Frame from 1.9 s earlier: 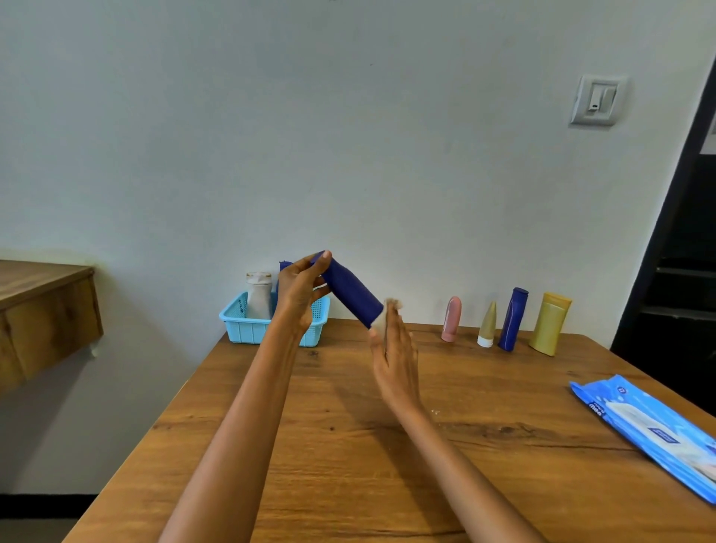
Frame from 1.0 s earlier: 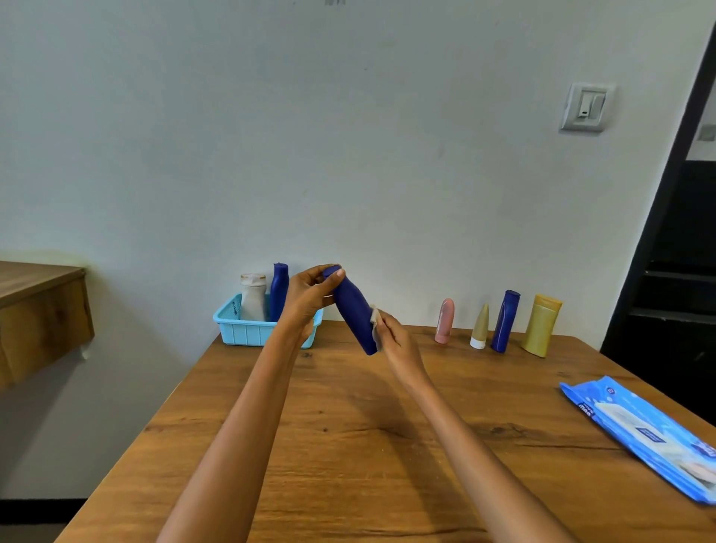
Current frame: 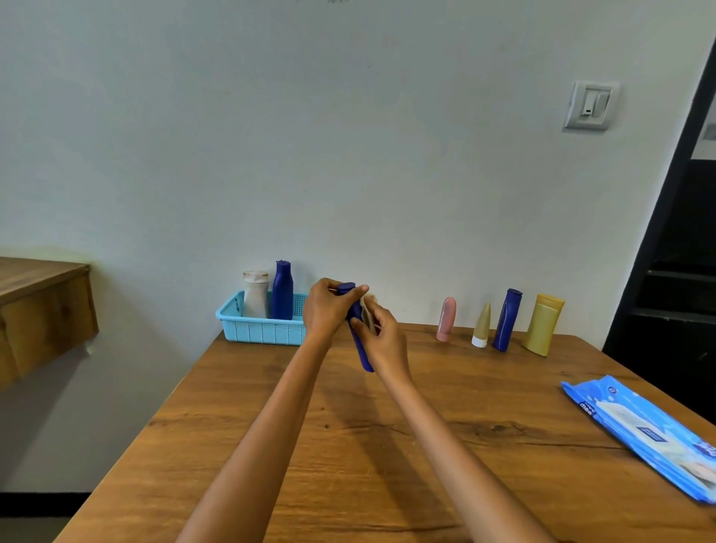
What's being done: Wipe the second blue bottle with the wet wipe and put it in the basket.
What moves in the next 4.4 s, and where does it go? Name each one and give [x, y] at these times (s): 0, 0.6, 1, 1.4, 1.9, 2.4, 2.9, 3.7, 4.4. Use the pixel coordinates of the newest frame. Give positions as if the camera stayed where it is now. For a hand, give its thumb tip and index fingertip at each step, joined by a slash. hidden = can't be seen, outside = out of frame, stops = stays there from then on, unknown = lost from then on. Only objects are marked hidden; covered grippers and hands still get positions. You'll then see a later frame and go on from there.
dark blue bottle: [356, 325] [347, 315] [328, 308] [346, 321] [341, 321] [330, 304] [312, 283] [305, 295] [308, 294]
crumpled wet wipe: [368, 308] [365, 287] [348, 317] [353, 294] [348, 303] [354, 332] [335, 286] [332, 299] [345, 288]
left hand: [366, 283]/[346, 288] [358, 270]/[348, 277] [326, 261]/[314, 272] [344, 272]/[333, 284] [342, 270]/[329, 283] [324, 265]/[308, 268] [318, 261]/[311, 248] [309, 269]/[311, 263] [327, 260]/[326, 247]
right hand: [354, 315]/[365, 294] [352, 313]/[363, 284] [342, 345]/[350, 311] [357, 297]/[356, 293] [355, 306]/[354, 296] [347, 326]/[352, 324] [333, 283]/[334, 283] [329, 293]/[333, 286] [346, 295]/[343, 278]

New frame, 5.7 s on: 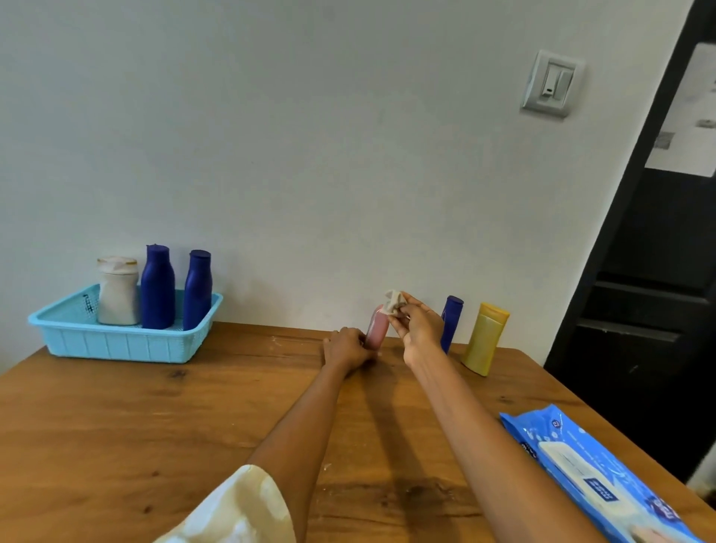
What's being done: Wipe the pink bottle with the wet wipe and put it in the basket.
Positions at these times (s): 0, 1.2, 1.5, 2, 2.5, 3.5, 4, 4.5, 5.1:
crumpled wet wipe: [393, 302] [330, 283] [299, 263] [283, 277] [308, 292] [314, 277] [299, 272] [340, 282] [326, 288]
pink bottle: [377, 329] [291, 282] [282, 276] [269, 268] [281, 282] [268, 257] [267, 265] [298, 284] [293, 283]
left hand: [379, 350]/[365, 344] [276, 283]/[271, 238] [287, 281]/[273, 228] [282, 270]/[259, 210] [279, 278]/[260, 217] [252, 252]/[237, 230] [270, 269]/[260, 238] [290, 281]/[284, 247] [294, 284]/[285, 251]
right hand: [398, 308]/[397, 297] [334, 272]/[341, 254] [301, 261]/[319, 235] [282, 262]/[277, 254] [312, 272]/[311, 258] [313, 270]/[319, 251] [300, 262]/[301, 241] [342, 262]/[351, 256] [328, 277]/[321, 267]

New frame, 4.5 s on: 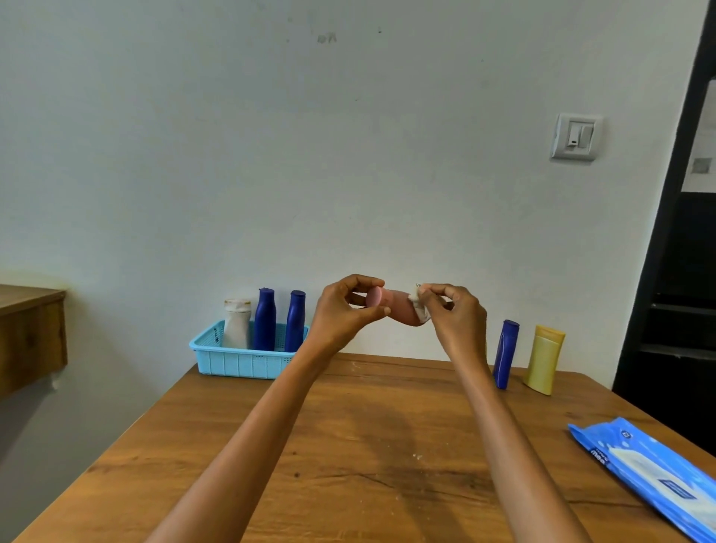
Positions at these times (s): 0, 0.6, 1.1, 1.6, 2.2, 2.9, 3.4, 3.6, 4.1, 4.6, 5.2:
crumpled wet wipe: [420, 305] [411, 309] [412, 297] [401, 284] [396, 265] [402, 263] [389, 267] [373, 283] [379, 285] [370, 288] [351, 300]
pink bottle: [395, 305] [392, 304] [396, 306] [388, 296] [377, 281] [376, 271] [373, 278] [356, 276] [365, 293] [367, 294] [372, 285]
left hand: [388, 304]/[381, 280] [391, 306]/[384, 283] [393, 310]/[385, 285] [385, 301]/[375, 278] [377, 289]/[366, 263] [372, 278]/[357, 254] [377, 282]/[356, 251] [367, 277]/[349, 248] [356, 284]/[359, 293] [363, 289]/[369, 302] [356, 288]/[365, 301]
right hand: [421, 289]/[426, 285] [412, 301]/[406, 293] [412, 294]/[414, 279] [404, 278]/[397, 270] [398, 265]/[392, 255] [402, 257]/[400, 246] [393, 262]/[384, 253] [378, 270]/[367, 262] [384, 276]/[375, 268] [377, 285]/[371, 276] [356, 308]/[351, 292]

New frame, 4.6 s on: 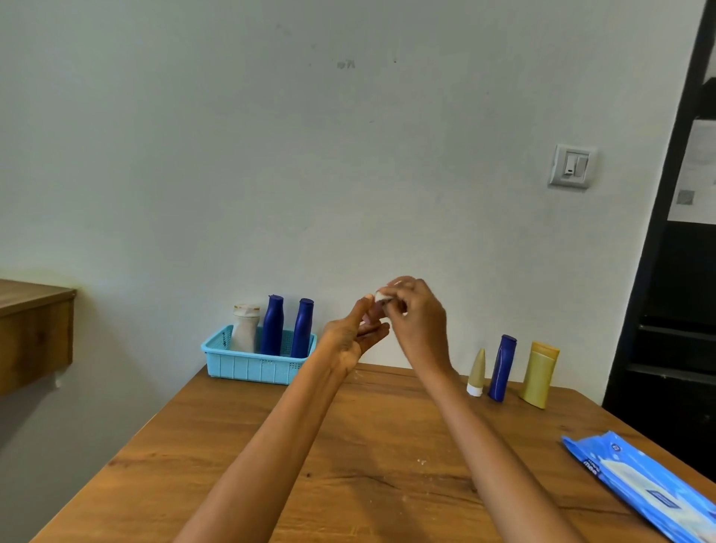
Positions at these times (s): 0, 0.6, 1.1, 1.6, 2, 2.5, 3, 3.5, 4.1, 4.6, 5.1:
crumpled wet wipe: [384, 299] [366, 309] [419, 288] [430, 280] [420, 287] [392, 302] [435, 316] [395, 338] [403, 335] [407, 319] [397, 327]
pink bottle: [380, 305] [385, 297] [393, 299] [401, 303] [396, 306] [376, 327] [409, 315] [391, 310] [393, 323] [394, 327] [383, 326]
left hand: [377, 300]/[381, 312] [370, 299]/[377, 311] [377, 302]/[376, 316] [383, 306]/[381, 318] [381, 306]/[378, 320] [382, 311]/[384, 325] [391, 312]/[385, 323] [383, 312]/[365, 298] [403, 325]/[394, 305] [405, 331]/[397, 311] [399, 329]/[386, 308]
right hand: [390, 297]/[384, 287] [371, 317]/[366, 302] [427, 285]/[424, 275] [437, 279]/[433, 272] [423, 291]/[425, 277] [386, 307]/[390, 301] [438, 304]/[434, 305] [400, 324]/[397, 331] [401, 320]/[392, 315] [409, 312]/[407, 307] [400, 324]/[394, 317]

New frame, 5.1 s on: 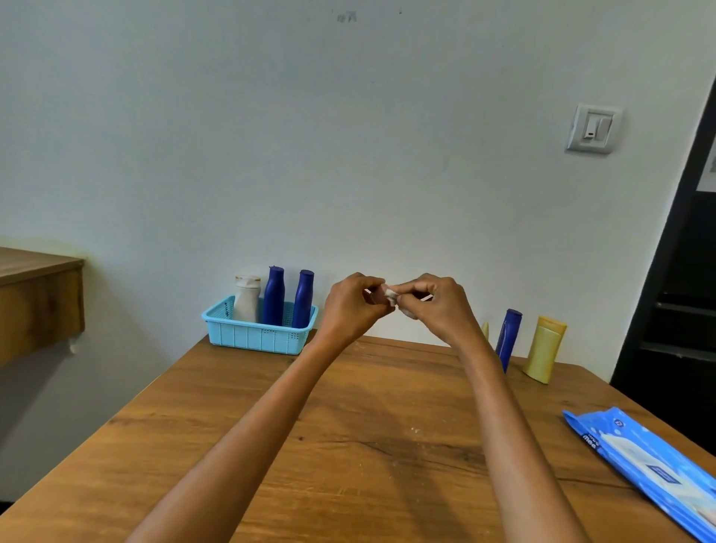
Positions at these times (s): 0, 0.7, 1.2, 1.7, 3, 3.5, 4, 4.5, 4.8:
crumpled wet wipe: [392, 296] [388, 287] [395, 302] [385, 303] [421, 304] [382, 285] [424, 301] [384, 325] [378, 323]
pink bottle: [378, 296] [386, 298] [375, 296] [369, 304] [393, 295] [361, 292] [409, 327] [373, 297] [358, 298]
left hand: [394, 299]/[382, 277] [400, 298]/[390, 286] [391, 296]/[380, 277] [373, 276]/[366, 268] [389, 289]/[368, 282] [375, 287]/[348, 287] [419, 342]/[412, 337] [380, 311]/[368, 306] [369, 315]/[353, 309]
right hand: [395, 293]/[389, 285] [391, 285]/[386, 278] [392, 292]/[385, 290] [387, 294]/[382, 286] [423, 291]/[422, 292] [383, 280]/[384, 273] [424, 306]/[424, 294] [384, 311]/[378, 318] [376, 311]/[373, 313]

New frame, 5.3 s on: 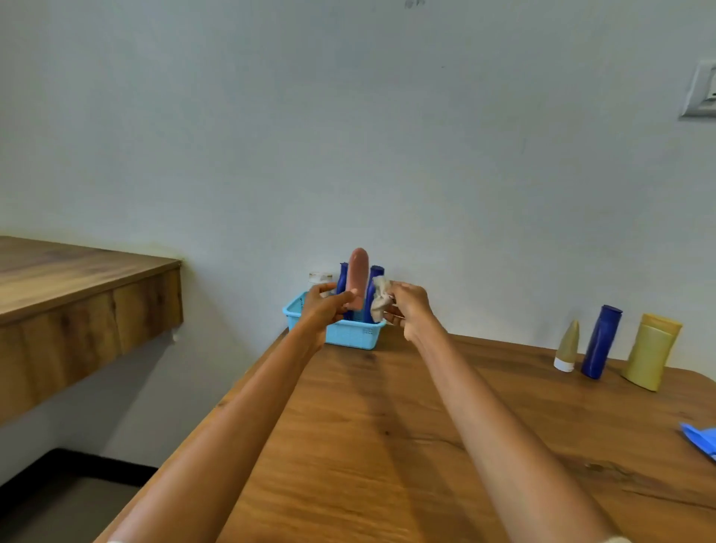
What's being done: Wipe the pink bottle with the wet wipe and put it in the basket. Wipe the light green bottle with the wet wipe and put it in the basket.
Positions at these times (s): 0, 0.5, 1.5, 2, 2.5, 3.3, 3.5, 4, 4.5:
crumpled wet wipe: [380, 299] [330, 306] [346, 293] [365, 285] [499, 304] [616, 300] [607, 299] [553, 265] [485, 231]
pink bottle: [357, 279] [316, 289] [312, 300] [306, 300] stops
light green bottle with white cap: [567, 346] [567, 346] [567, 346] [567, 346] [567, 346] [566, 342] [549, 326] [507, 260] [466, 226]
left hand: [355, 294]/[337, 286] [309, 299]/[307, 297] [311, 306]/[299, 294] [354, 281]/[346, 267] [480, 313]/[490, 304] [563, 355]/[549, 345] [558, 346]/[538, 339] [506, 278]/[514, 286] [466, 244]/[483, 249]
right hand: [384, 288]/[380, 287] [323, 290]/[324, 290] [345, 285]/[342, 284] [364, 284]/[365, 278] [500, 307]/[503, 297] [617, 301]/[620, 304] [608, 298]/[605, 301] [563, 261]/[576, 258] [485, 232]/[490, 222]

